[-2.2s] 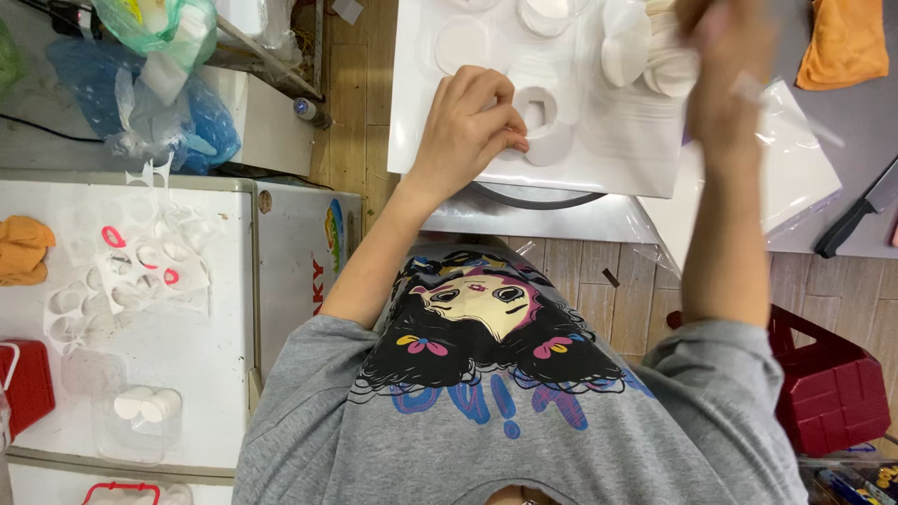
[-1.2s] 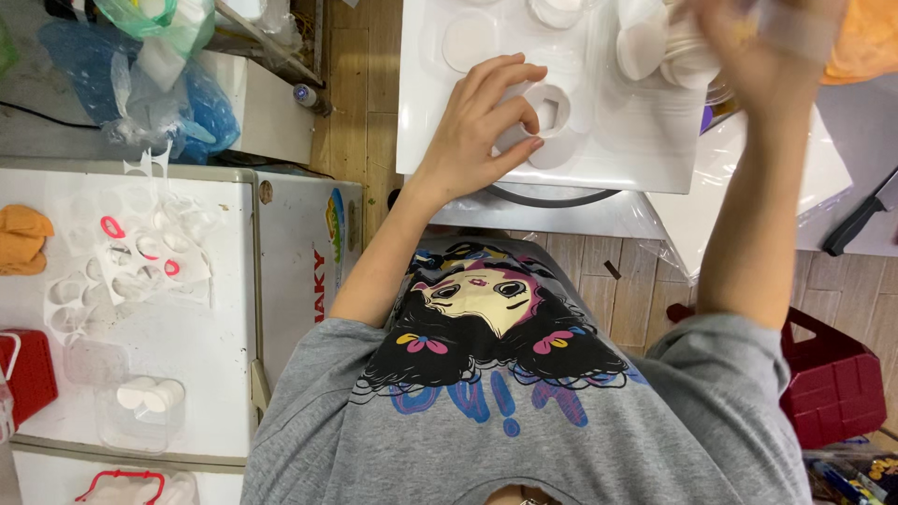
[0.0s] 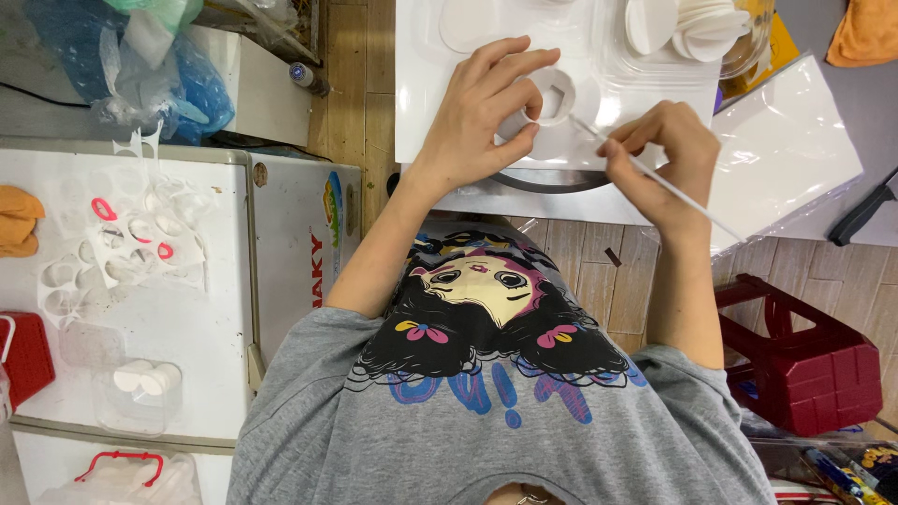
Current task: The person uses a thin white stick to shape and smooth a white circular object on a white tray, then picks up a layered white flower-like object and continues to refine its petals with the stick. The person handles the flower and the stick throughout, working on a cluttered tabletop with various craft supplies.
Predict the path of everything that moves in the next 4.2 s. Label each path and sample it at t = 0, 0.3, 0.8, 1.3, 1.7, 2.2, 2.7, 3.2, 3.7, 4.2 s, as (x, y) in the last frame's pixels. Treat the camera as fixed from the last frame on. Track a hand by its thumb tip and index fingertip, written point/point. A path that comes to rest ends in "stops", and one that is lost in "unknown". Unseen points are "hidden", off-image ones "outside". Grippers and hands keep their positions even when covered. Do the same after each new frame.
thin white-handled brush: (657, 178) (669, 179) (656, 160) (660, 161) (646, 133) (621, 113) (617, 114) (619, 113) (609, 127) (604, 136)
white paper petal disc: (469, 24) (469, 24) (472, 16) (475, 18) (571, 90) (548, 104) stops
left hand: (529, 130)/(517, 119) (526, 126)/(527, 120) (481, 41)/outside (482, 16)/(458, 1) (561, 130)/(540, 77) (532, 144)/(544, 42) (552, 120)/(552, 40) (559, 130)/(554, 52) (553, 128)/(543, 113) (549, 140)/(528, 126)
right hand: (606, 148)/(626, 161) (619, 141)/(643, 152) (642, 129)/(629, 123) (636, 127)/(618, 125) (586, 92)/(626, 100) (565, 101)/(604, 106) (570, 100)/(603, 111) (565, 111)/(602, 107) (568, 118)/(593, 134) (566, 125)/(598, 140)

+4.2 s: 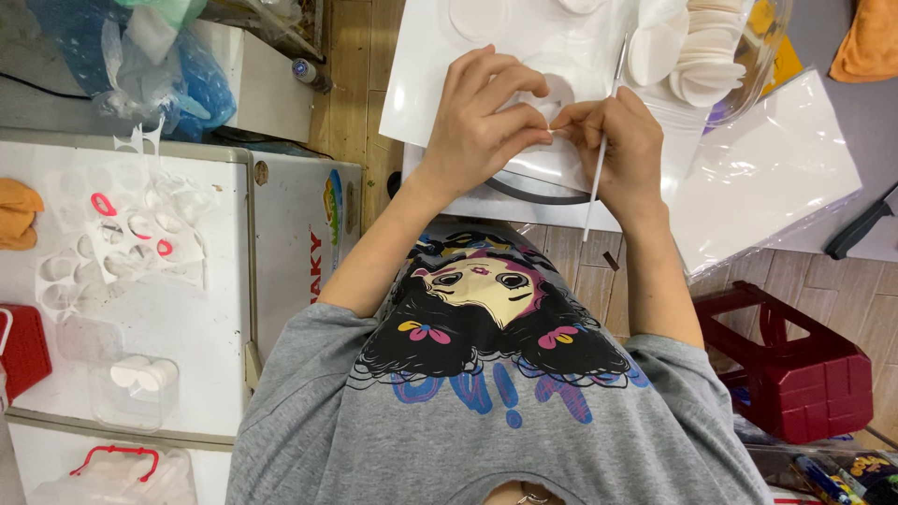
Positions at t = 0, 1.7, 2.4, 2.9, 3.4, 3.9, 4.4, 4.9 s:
thin white-handled brush: (605, 137) hidden (650, 173) (676, 171) (655, 179) (666, 117) (632, 104) (612, 105)
white paper petal disc: (478, 15) (478, 15) (478, 15) (505, 28) (533, 40) (561, 54) (561, 96) (549, 102)
left hand: (549, 141)/(528, 127) (540, 126)/(531, 96) (540, 127)/(534, 91) (518, 58)/(503, 13) unknown

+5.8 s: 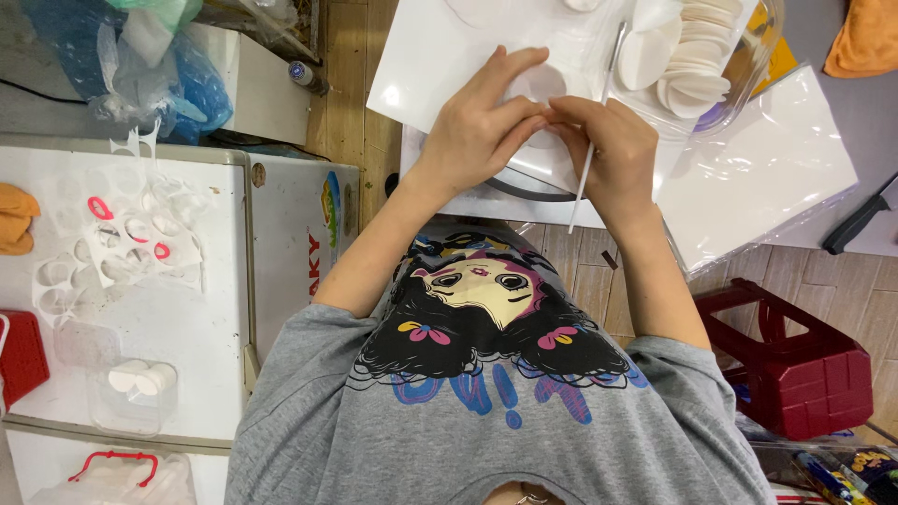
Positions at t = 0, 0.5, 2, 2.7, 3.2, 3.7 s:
thin white-handled brush: (595, 126) (593, 115) hidden (642, 153) (627, 164) (628, 163)
layered white paper flower: (539, 95) (539, 98) (533, 78) stops
left hand: (543, 120)/(535, 111) (544, 135)/(525, 125) (540, 110)/(518, 102) stops

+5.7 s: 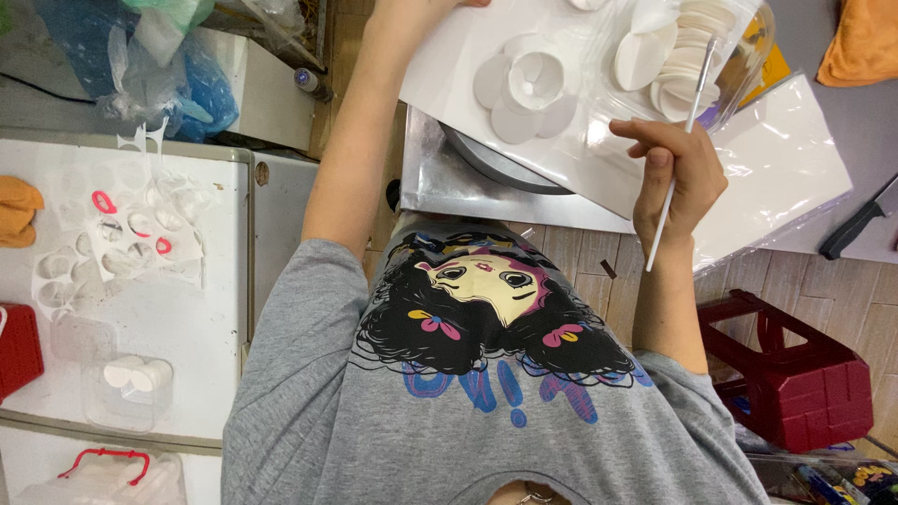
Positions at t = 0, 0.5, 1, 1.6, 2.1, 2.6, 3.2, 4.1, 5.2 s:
thin white-handled brush: (679, 154) (663, 157) (671, 168) (615, 91) (595, 84) (586, 82) (600, 100) (600, 95) (659, 115)
layered white paper flower: (535, 83) (535, 83) (535, 83) (550, 91) (541, 91) (538, 93) (539, 81) (545, 89) (553, 83)
white paper petal disc: hidden hidden hidden (555, 91) (543, 88) (537, 90) (539, 79) hidden hidden
right hand: (655, 137)/(635, 130) (635, 137)/(615, 130) (629, 122)/(632, 111) (565, 91)/(571, 54) (547, 84)/(546, 46) (543, 85)/(541, 47) (559, 109)/(562, 94) (574, 112)/(581, 118) (618, 93)/(620, 57)

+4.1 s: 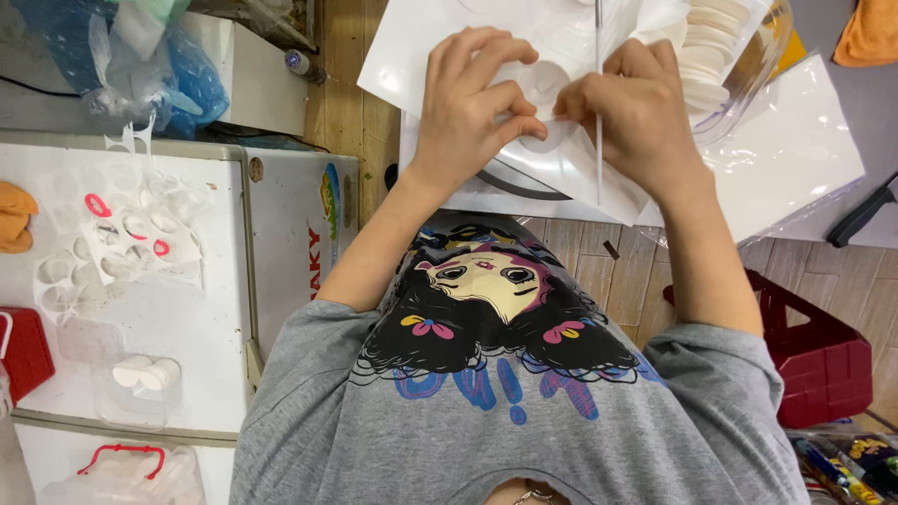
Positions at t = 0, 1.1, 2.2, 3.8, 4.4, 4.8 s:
thin white-handled brush: (599, 95) (662, 120) (785, 29) (701, 128) (654, 179) (589, 162)
white paper petal disc: hidden hidden outside outside outside (485, 13)
left hand: (546, 133)/(515, 120) (548, 131)/(524, 102) (531, 108)/(514, 57) (557, 133)/(547, 55) (489, 3)/outside outside
right hand: (572, 114)/(579, 121) (618, 98)/(619, 59) (682, 46)/(679, 34) (664, 117)/(672, 119) (630, 183)/(608, 164) (552, 177)/(552, 147)

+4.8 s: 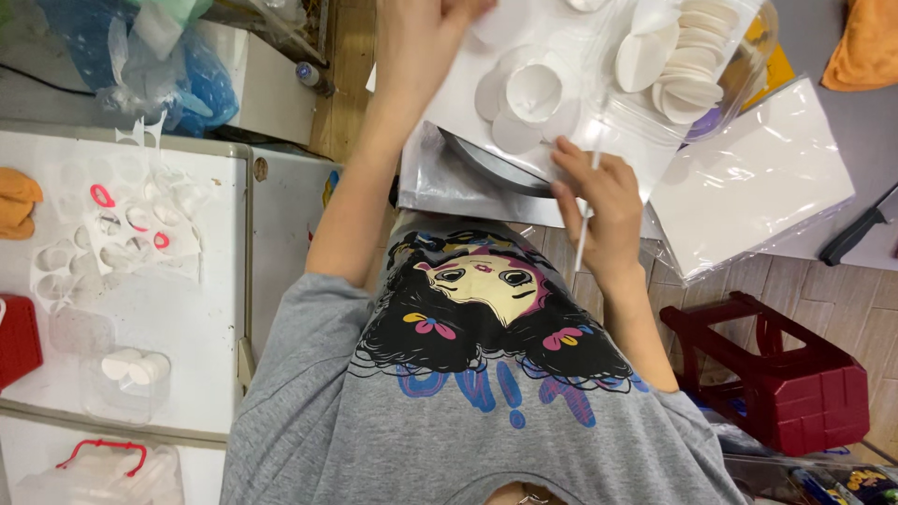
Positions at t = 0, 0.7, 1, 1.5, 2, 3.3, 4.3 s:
thin white-handled brush: (595, 168) (598, 98) (604, 105) (601, 102) (596, 109) (607, 151) (604, 162)
layered white paper flower: (532, 95) (532, 101) (535, 104) (534, 107) (535, 105) (558, 125) (553, 124)
white paper petal disc: (500, 20) (535, 96) (539, 101) (534, 104) (534, 100) (561, 120) (557, 120)
left hand: outside (536, 111)/(520, 75) (540, 117)/(522, 79) (542, 126)/(523, 75) (540, 136)/(528, 116) (543, 158)/(532, 143) (538, 149)/(533, 141)
right hand: (558, 182)/(559, 152) (553, 96)/(573, 44) (556, 103)/(575, 53) (547, 108)/(567, 53) (552, 130)/(555, 106) (556, 160)/(576, 161) (552, 154)/(576, 178)

